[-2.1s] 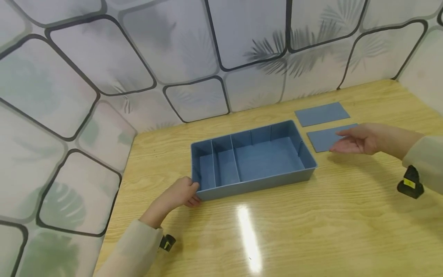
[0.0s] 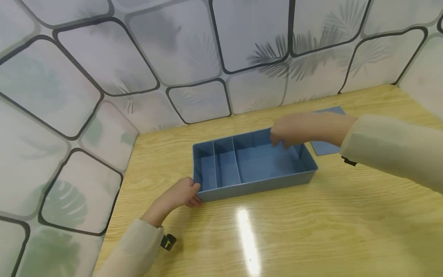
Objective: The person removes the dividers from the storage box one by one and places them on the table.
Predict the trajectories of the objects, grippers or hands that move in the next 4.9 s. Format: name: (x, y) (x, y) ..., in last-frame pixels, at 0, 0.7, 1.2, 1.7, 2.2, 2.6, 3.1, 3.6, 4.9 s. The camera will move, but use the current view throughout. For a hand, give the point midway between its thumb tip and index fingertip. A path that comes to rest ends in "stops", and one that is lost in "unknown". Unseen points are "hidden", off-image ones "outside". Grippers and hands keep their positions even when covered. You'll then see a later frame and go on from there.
blue plastic divider: (236, 161) (236, 161) (236, 161) (236, 161) (236, 168) (237, 170) (237, 170) (235, 168) (244, 156)
right hand: (280, 150) (256, 153) (238, 158) (234, 163) (235, 164) (238, 165) (238, 162) (237, 160) (250, 140)

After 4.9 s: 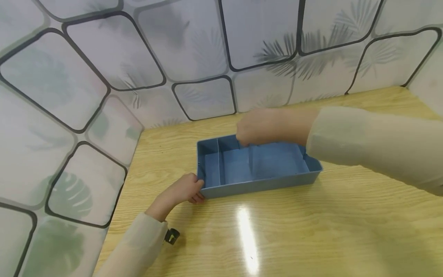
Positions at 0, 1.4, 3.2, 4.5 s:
blue plastic divider: (250, 154) (302, 135) (368, 175) (365, 171)
right hand: (256, 138) (315, 126) (371, 175) (367, 176)

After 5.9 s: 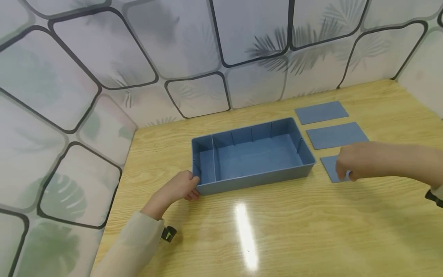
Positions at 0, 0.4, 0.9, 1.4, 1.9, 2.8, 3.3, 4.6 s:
blue plastic divider: (215, 158) (215, 158) (215, 158) (215, 158) (215, 158) (215, 158) (213, 167) (212, 167)

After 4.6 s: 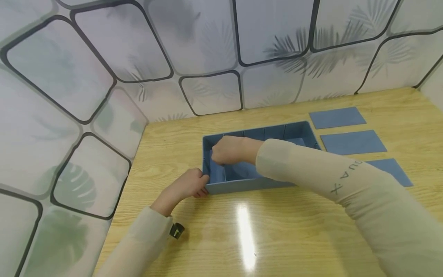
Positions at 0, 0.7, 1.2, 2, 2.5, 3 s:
blue plastic divider: (224, 167) (223, 162) (225, 156) (249, 152) (281, 145) hidden
right hand: (227, 161) (224, 155) (223, 144) (250, 138) (291, 139) unknown

